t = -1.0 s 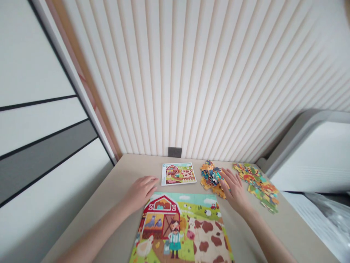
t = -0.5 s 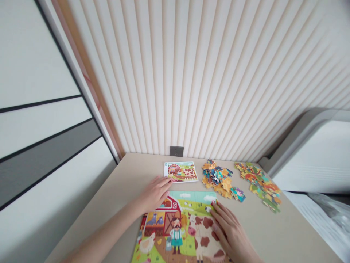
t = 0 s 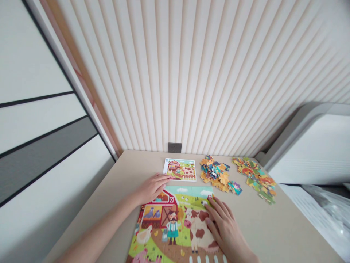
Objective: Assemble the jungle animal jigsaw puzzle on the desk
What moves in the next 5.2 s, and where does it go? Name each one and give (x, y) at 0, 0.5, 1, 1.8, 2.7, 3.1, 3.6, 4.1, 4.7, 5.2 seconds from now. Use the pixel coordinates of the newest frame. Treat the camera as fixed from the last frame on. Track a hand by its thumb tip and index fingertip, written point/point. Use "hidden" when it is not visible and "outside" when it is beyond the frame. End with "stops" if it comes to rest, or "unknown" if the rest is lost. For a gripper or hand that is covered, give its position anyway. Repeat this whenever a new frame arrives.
puzzle reference picture booklet: (180, 169) (180, 169) (180, 169) (180, 170) (179, 205) (177, 208) stops
pile of blue and orange puzzle pieces: (218, 174) (218, 174) (218, 174) (215, 173) (209, 170) (202, 170) (178, 169) (169, 169) (142, 167) (145, 167)
left hand: (165, 185)/(173, 181) (116, 221)/(124, 209) (130, 224)/(135, 212) (170, 181)/(173, 177) (164, 231)/(173, 224) (178, 185)/(179, 166) (175, 183)/(176, 160) (163, 179)/(167, 163) (136, 174)/(139, 161) (131, 176)/(135, 162)
right hand: (208, 220)/(203, 205) (243, 227)/(236, 219) (233, 225)/(228, 220) (224, 175)/(222, 170) (214, 171)/(215, 160) (203, 168)/(203, 159) (180, 166)/(181, 157) unknown

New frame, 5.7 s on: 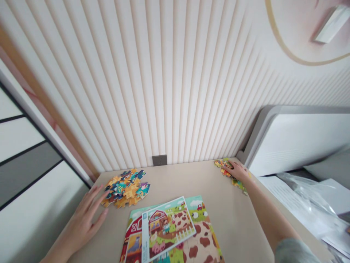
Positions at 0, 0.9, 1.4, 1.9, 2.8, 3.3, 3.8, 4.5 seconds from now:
puzzle reference picture booklet: (167, 227) (167, 227) (167, 227) (167, 227) (163, 238) (138, 254) (131, 250) (152, 236)
completed farm jigsaw puzzle: (178, 247) (178, 247) (178, 247) (178, 247) (178, 247) (178, 246) (208, 242) (231, 237)
pile of green and yellow jungle puzzle pieces: (232, 172) (186, 180) (188, 180) (186, 177) (178, 178) stops
left hand: (106, 210)/(109, 191) outside/(129, 237) (160, 213)/(163, 190) (180, 192)/(180, 176) outside/(155, 238) outside/(129, 244) (110, 252)/(123, 231) (172, 205)/(182, 201)
right hand: (223, 166)/(228, 161) (183, 180)/(184, 168) (233, 181)/(237, 175) (194, 176)/(198, 167) outside/(190, 230) outside/(197, 235) (238, 261)/(227, 229) outside/(228, 231)

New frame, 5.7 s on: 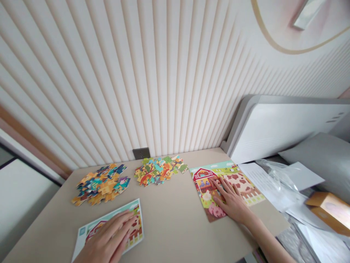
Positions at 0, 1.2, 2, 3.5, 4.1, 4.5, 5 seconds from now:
puzzle reference picture booklet: (109, 235) (109, 235) (109, 235) outside (130, 224) (132, 234) (129, 238)
completed farm jigsaw puzzle: (224, 186) (217, 173) (212, 164) stops
left hand: (133, 229)/(145, 212) (179, 190)/(181, 179) (180, 191)/(182, 179) outside/(117, 248) (124, 201)/(130, 205) (127, 212)/(132, 216) (128, 213)/(130, 213)
right hand: (215, 197)/(214, 181) (216, 184)/(230, 176) (210, 173)/(224, 167) (157, 254)/(147, 238) (168, 197)/(167, 191) (170, 199)/(171, 200) (170, 203)/(171, 202)

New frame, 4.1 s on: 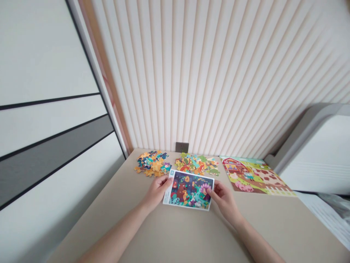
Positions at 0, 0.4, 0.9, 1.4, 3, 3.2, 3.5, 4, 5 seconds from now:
puzzle reference picture booklet: (189, 191) (194, 198) (190, 201) (192, 200) (195, 194) (194, 200) (192, 206) (193, 201) (194, 200)
left hand: (173, 178)/(174, 185) (175, 188)/(176, 194) (175, 189)/(173, 191) (176, 193)/(175, 188) (174, 187)/(175, 189) (175, 190)/(175, 192) (175, 191)/(175, 196) (171, 195)/(172, 198) (180, 199)/(180, 206)
right hand: (208, 189)/(206, 184) (211, 190)/(209, 193) (209, 196)/(208, 197) (210, 191)/(212, 196) (216, 188)/(216, 190) (222, 189)/(216, 195) (213, 192)/(209, 181) (214, 204)/(216, 182) (211, 197)/(215, 180)

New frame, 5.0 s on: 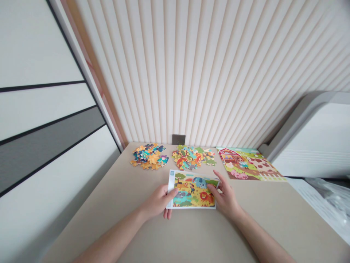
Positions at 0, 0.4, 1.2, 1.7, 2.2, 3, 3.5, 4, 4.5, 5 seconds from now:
puzzle reference picture booklet: (192, 190) (191, 184) (152, 152) (154, 154) (166, 159) (187, 156) (194, 157) (190, 160) stops
pile of green and yellow jungle puzzle pieces: (192, 157) (192, 157) (189, 158) (189, 172) (191, 201) stops
left hand: (179, 189)/(179, 196) (176, 185)/(176, 195) (147, 164)/(146, 168) (149, 165)/(150, 166) (157, 169)/(156, 171) (178, 160)/(176, 162) (182, 158)/(180, 155) (167, 169)/(171, 164) (176, 182)/(184, 177) (175, 184)/(178, 182)
right hand: (209, 186)/(213, 170) (208, 182)/(209, 170) (187, 151)/(189, 145) (185, 171)/(184, 159) (203, 157)/(202, 152) (209, 187)/(201, 179) (209, 177)/(204, 171) (207, 177)/(201, 169) stops

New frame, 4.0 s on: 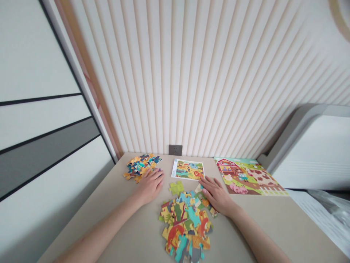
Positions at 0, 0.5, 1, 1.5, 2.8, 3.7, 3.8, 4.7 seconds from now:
cream, pink and teal puzzle piece: hidden hidden hidden hidden (166, 197) (173, 199) stops
blue and cream puzzle piece: hidden hidden hidden hidden hidden (181, 216) (181, 216) (195, 209)
left hand: (162, 183)/(166, 176) (171, 198)/(179, 192) (169, 201)/(173, 197) (168, 202)/(172, 196) (159, 195)/(166, 186) (166, 218)/(172, 215) (167, 219)/(173, 215) (162, 207)/(170, 202)
right hand: (204, 192)/(198, 182) (203, 194)/(196, 184) (204, 192)/(198, 182) (207, 208)/(202, 193) (182, 238)/(175, 216) (193, 237)/(185, 216) (194, 235)/(186, 216) (199, 219)/(193, 202)

